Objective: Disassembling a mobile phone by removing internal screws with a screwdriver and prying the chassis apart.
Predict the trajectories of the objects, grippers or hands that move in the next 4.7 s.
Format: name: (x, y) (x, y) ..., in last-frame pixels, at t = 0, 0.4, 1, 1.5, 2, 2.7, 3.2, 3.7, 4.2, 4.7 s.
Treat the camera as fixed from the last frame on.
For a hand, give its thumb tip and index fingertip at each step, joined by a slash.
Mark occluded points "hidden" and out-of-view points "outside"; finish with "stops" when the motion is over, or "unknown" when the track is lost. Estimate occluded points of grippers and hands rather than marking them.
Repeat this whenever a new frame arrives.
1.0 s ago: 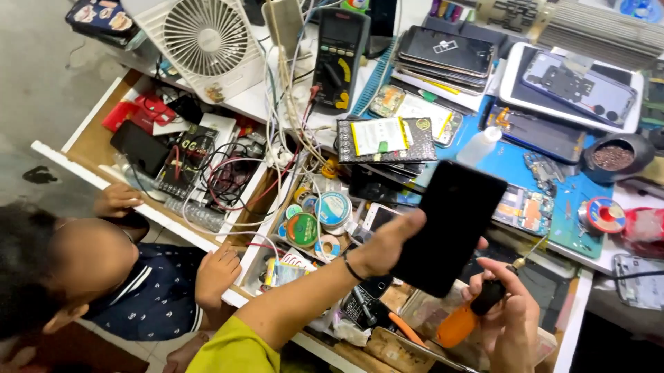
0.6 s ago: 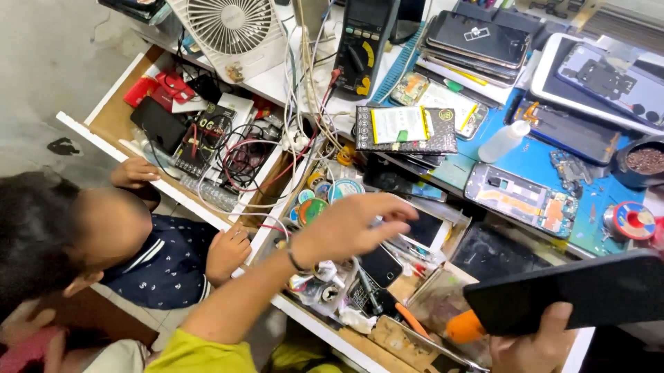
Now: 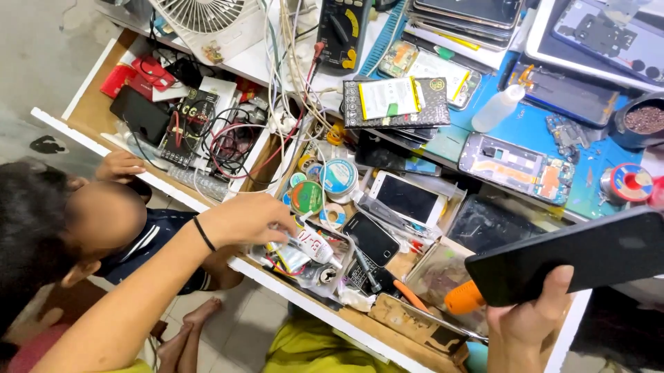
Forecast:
black smartphone: (569, 257) (570, 259) (572, 257) (573, 255) (570, 253) (582, 260) (577, 261) (581, 258) stops
white charging cable: (296, 220) (343, 196) (336, 181) (267, 174) (209, 113) (281, 189) (256, 138) (260, 127) (320, 93) (320, 93)
left hand: (286, 240)/(292, 237) (321, 204)/(323, 216) (329, 188)/(341, 179) (268, 175)/(261, 180) (212, 92)/(216, 76) (278, 181)/(287, 180) (254, 138)/(262, 127) (246, 120)/(258, 117) (333, 97)/(338, 89) (326, 99)/(332, 92)
right hand: (569, 273)/(560, 239) (567, 272)/(562, 238) (573, 273)/(555, 235) (571, 271)/(547, 233) (571, 271)/(551, 238) (587, 277)/(562, 242) (581, 275)/(557, 239) (580, 273)/(551, 241) (580, 273)/(554, 235) (578, 272)/(557, 236)

